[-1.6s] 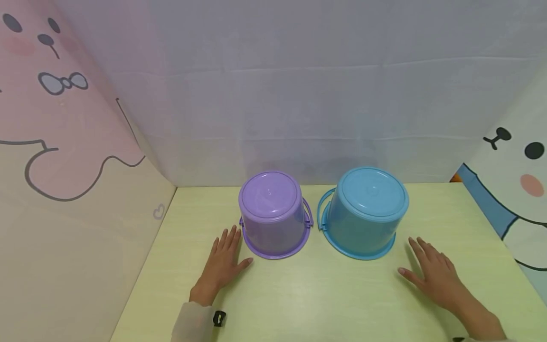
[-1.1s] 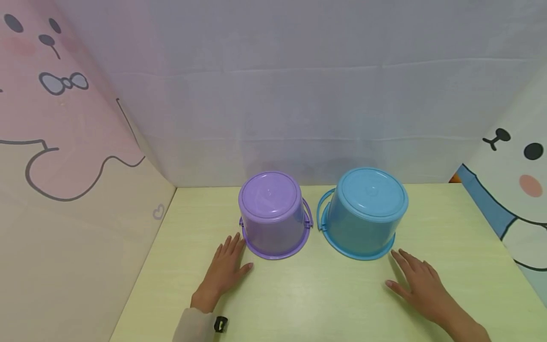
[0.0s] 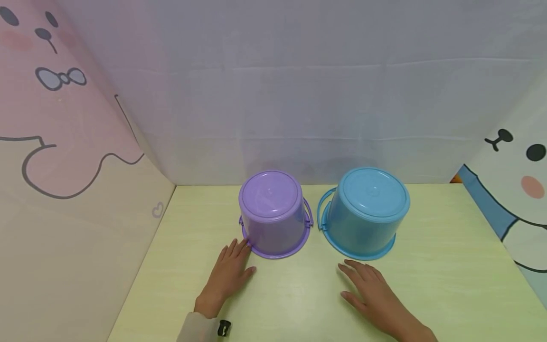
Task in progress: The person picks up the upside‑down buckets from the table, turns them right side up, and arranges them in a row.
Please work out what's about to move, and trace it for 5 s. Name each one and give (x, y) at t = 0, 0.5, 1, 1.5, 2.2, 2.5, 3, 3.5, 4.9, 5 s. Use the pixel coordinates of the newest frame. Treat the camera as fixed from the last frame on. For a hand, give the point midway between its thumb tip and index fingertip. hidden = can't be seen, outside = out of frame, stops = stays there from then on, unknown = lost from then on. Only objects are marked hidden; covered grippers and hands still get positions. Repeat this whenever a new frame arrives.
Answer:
right hand: (338, 280) (314, 269) (300, 261) (299, 259) stops

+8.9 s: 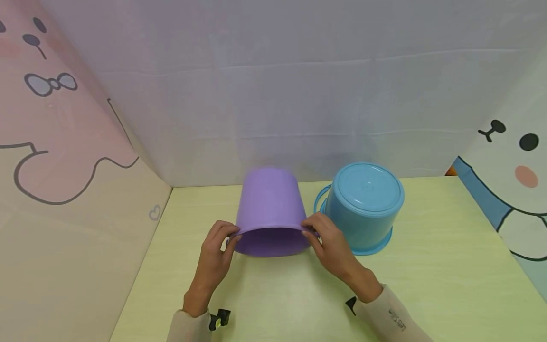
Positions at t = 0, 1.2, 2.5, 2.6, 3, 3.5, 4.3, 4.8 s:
left hand: (239, 235) (235, 236) (234, 237) (234, 236) (232, 236) (230, 234) stops
right hand: (301, 230) (309, 231) (307, 240) (308, 240) (310, 239) (312, 236) (311, 232) (312, 227)

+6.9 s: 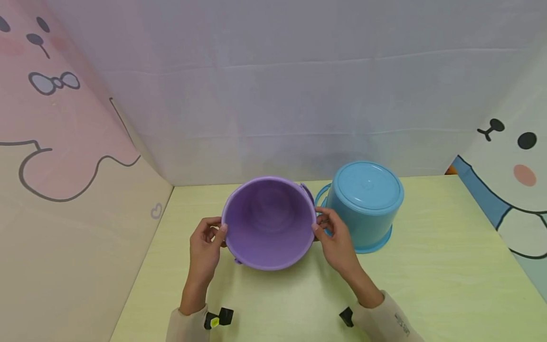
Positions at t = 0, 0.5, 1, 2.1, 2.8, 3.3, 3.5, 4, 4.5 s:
purple plastic bucket: (269, 222) (268, 219) (267, 214) (267, 206) (265, 202) (265, 198) (265, 197) stops
left hand: (224, 225) (224, 221) (224, 216) (225, 206) (224, 200) (224, 194) (225, 193) (225, 189) (224, 187)
right hand: (311, 217) (310, 211) (309, 204) (306, 192) (304, 186) (303, 182) (302, 180) (300, 176) (299, 174)

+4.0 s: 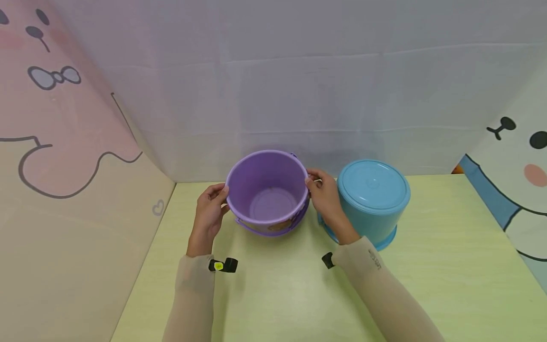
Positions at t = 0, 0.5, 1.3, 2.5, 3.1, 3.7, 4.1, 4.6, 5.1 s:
left hand: (227, 187) (227, 185) (229, 183) (232, 203) (247, 224) (268, 235) (280, 239) (294, 241) (306, 243)
right hand: (304, 175) (304, 173) (304, 171) (307, 200) (316, 222) (327, 235) (338, 241) (354, 247) (369, 248)

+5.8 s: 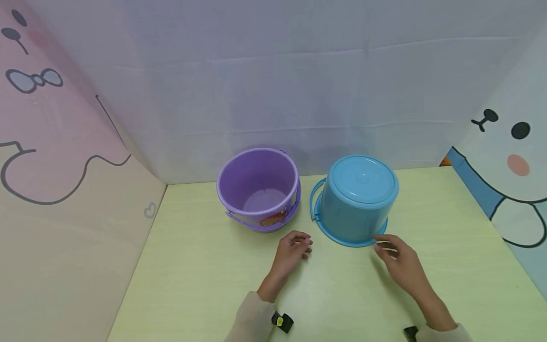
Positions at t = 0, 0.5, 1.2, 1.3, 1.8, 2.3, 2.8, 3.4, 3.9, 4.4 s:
left hand: (309, 239) (317, 239) (325, 241) (326, 242) (330, 246) (330, 246) (330, 247) (330, 246) (330, 251) (328, 252)
right hand: (373, 241) (380, 242) (385, 243) (384, 244) (380, 247) (376, 248) (374, 251) (370, 253) (368, 257) (368, 262)

